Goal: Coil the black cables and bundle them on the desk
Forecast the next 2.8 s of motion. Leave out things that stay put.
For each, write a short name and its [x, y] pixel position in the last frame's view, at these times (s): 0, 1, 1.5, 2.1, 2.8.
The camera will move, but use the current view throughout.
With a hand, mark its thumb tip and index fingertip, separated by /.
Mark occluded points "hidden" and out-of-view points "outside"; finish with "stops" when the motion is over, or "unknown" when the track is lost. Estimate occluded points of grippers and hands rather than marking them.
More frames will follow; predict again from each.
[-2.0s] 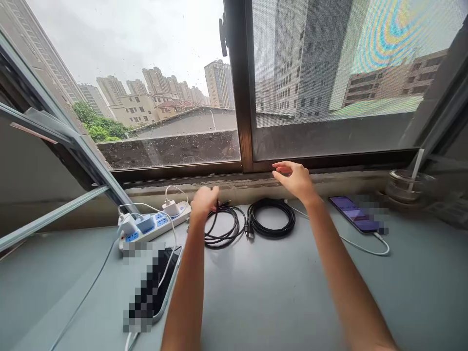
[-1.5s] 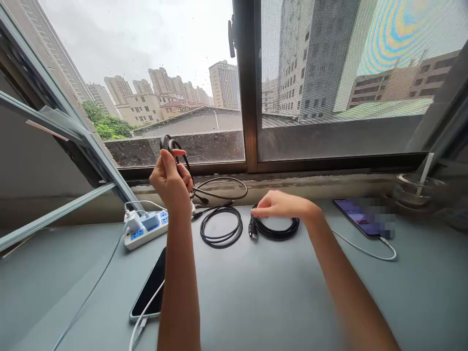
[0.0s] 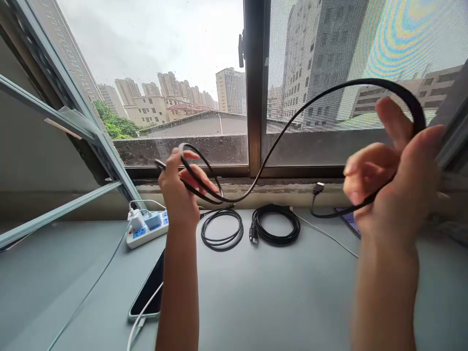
black HDMI cable: [282, 141] [275, 208] [285, 207] [284, 196] [267, 194]
left hand: [175, 151]/[195, 159] [245, 168]/[270, 198] [266, 175]/[274, 196] [267, 172]/[264, 166] [236, 165]/[225, 190]
right hand: [425, 123]/[372, 106] [267, 191]/[266, 166] [279, 187]/[276, 167] [292, 177]/[292, 163] [275, 171]/[275, 161]

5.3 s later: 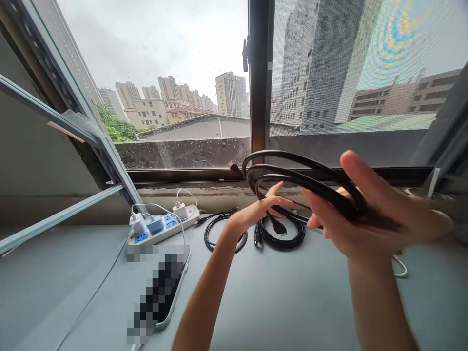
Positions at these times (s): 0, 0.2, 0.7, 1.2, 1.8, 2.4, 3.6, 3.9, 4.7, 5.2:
black HDMI cable: [300, 189] [300, 186] [289, 168] [279, 176] [276, 191] [262, 179] [287, 210] [281, 220] [288, 226] [283, 226]
left hand: [283, 198]/[294, 207] [282, 189]/[287, 182] [256, 164]/[267, 160] [244, 160]/[246, 188] [247, 162]/[245, 188] [242, 157]/[220, 193] [280, 188]/[272, 200] [275, 207]/[270, 205] [271, 219]/[271, 209] [267, 219]/[261, 221]
right hand: [301, 198]/[341, 155] [300, 195]/[340, 166] [306, 156]/[316, 138] [295, 161]/[305, 139] [289, 165]/[282, 159] [281, 174]/[280, 167] [283, 184]/[279, 180] [288, 211]/[276, 204] [288, 211]/[283, 204] [289, 213]/[284, 208]

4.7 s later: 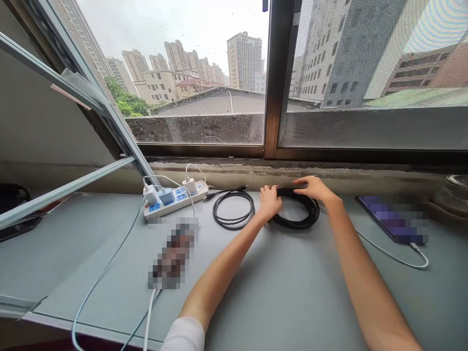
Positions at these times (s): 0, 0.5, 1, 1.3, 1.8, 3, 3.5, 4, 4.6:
left hand: [278, 198]/[278, 188] [274, 198]/[267, 199] [271, 194]/[266, 199] [269, 199]/[269, 199] [270, 200]/[267, 195] [272, 193]/[277, 181] [273, 198]/[277, 191] [273, 197]/[276, 184] [274, 199]/[281, 186]
right hand: [296, 191]/[291, 184] [297, 194]/[292, 188] [299, 199]/[296, 196] [296, 186]/[293, 185] [294, 191]/[296, 186] [298, 194]/[297, 189] [296, 193]/[296, 189] stops

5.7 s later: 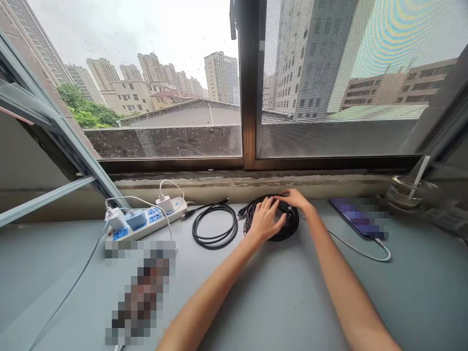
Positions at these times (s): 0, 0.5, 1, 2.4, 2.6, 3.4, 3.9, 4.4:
black HDMI cable: [273, 215] [273, 214] [276, 217] [278, 215] [277, 215] [282, 214] stops
left hand: [284, 216]/[278, 201] [295, 232]/[282, 204] [270, 247]/[278, 234] [262, 212]/[246, 227] [258, 216]/[247, 229] [260, 208]/[242, 225] [253, 216]/[247, 219] [254, 219]/[250, 227]
right hand: [274, 197]/[278, 196] [276, 195]/[275, 196] [275, 204]/[273, 199] [285, 201]/[287, 199] [285, 201]/[288, 200] [273, 197]/[273, 194] [266, 202]/[267, 197] [266, 202]/[267, 199]

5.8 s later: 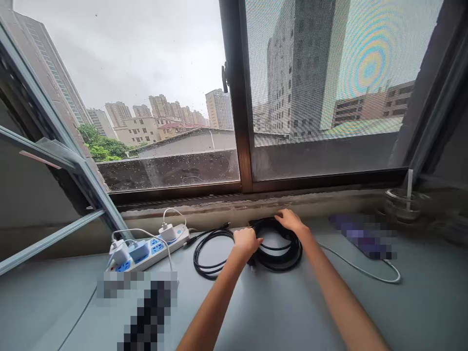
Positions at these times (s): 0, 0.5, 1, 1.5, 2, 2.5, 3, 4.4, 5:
left hand: [264, 240]/[255, 241] [265, 247]/[257, 245] [281, 249]/[263, 227] [280, 243]/[259, 221] [239, 226]/[232, 234] [243, 232]/[236, 233] [244, 227]/[245, 228] [263, 237]/[255, 236] [260, 237]/[256, 238]
right hand: [273, 215]/[275, 214] [269, 217]/[269, 217] [264, 221]/[265, 222] [272, 202]/[267, 202] [312, 161]/[294, 174] [365, 165]/[355, 192] [344, 152]/[343, 183] [282, 210]/[281, 210] [279, 216]/[280, 215]

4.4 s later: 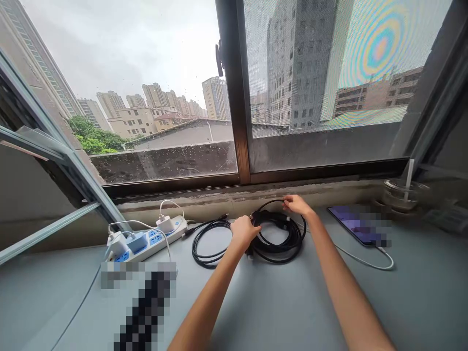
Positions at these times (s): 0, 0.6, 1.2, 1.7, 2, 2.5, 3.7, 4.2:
left hand: [259, 228]/[252, 227] [257, 228]/[252, 229] [267, 227]/[263, 211] [258, 222]/[256, 219] [277, 239]/[270, 218] [282, 274]/[275, 224] [281, 262]/[264, 216] [240, 215]/[232, 221]
right hand: [279, 201]/[279, 201] [276, 208]/[277, 206] [271, 211]/[271, 212] [277, 212]/[279, 212] [281, 212]/[283, 212] [281, 212]/[282, 212] [274, 215]/[277, 212] [280, 196]/[281, 199]

